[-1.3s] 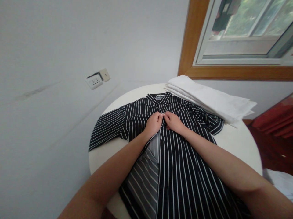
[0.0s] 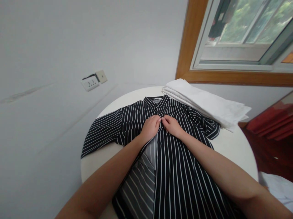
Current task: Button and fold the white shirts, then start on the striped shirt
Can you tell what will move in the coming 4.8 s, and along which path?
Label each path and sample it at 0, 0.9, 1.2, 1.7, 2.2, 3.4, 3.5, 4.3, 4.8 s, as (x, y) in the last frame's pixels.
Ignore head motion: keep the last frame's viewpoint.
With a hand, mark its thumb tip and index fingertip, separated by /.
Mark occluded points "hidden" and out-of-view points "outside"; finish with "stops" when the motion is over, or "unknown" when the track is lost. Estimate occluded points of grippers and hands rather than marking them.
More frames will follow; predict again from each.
left hand: (160, 119)/(160, 124) (158, 120)/(159, 124) (159, 121)/(158, 125) (158, 122)/(158, 125) (155, 119)/(155, 123) (154, 126)/(154, 128) (155, 127)/(155, 128) (157, 126)/(155, 129) (161, 124)/(159, 127)
right hand: (162, 119)/(165, 124) (160, 118)/(163, 124) (160, 118)/(163, 124) (159, 118)/(163, 124) (160, 120)/(161, 124) (159, 129)/(162, 129) (159, 130)/(162, 129) (162, 124)/(163, 124) (161, 125)/(162, 125)

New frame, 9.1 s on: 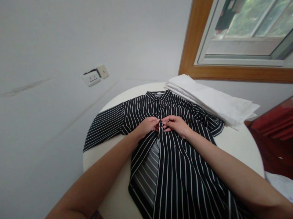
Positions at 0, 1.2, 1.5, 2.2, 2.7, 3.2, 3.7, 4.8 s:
black shirt with white stripes: (168, 142) (168, 142) (168, 142) (167, 143) (169, 136) stops
left hand: (161, 121)/(160, 124) (164, 122)/(161, 125) (163, 124)/(160, 126) (156, 124)/(157, 117) (153, 118)/(154, 114) (157, 127)/(156, 128) (158, 128)/(156, 128) (163, 126)/(158, 127)
right hand: (162, 123)/(162, 121) (161, 119)/(163, 125) (162, 119)/(165, 126) (164, 138)/(165, 125) (166, 126)/(162, 118) (165, 127)/(163, 128) (165, 128)/(164, 127) (167, 125)/(168, 124)

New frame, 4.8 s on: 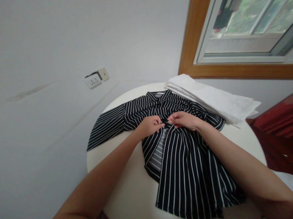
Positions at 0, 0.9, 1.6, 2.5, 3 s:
left hand: (164, 125)/(159, 127) (169, 128)/(164, 130) stops
right hand: (168, 124)/(169, 123) (170, 126)/(169, 124) (169, 128)/(166, 126) (168, 127)/(167, 126) (169, 126)/(167, 131)

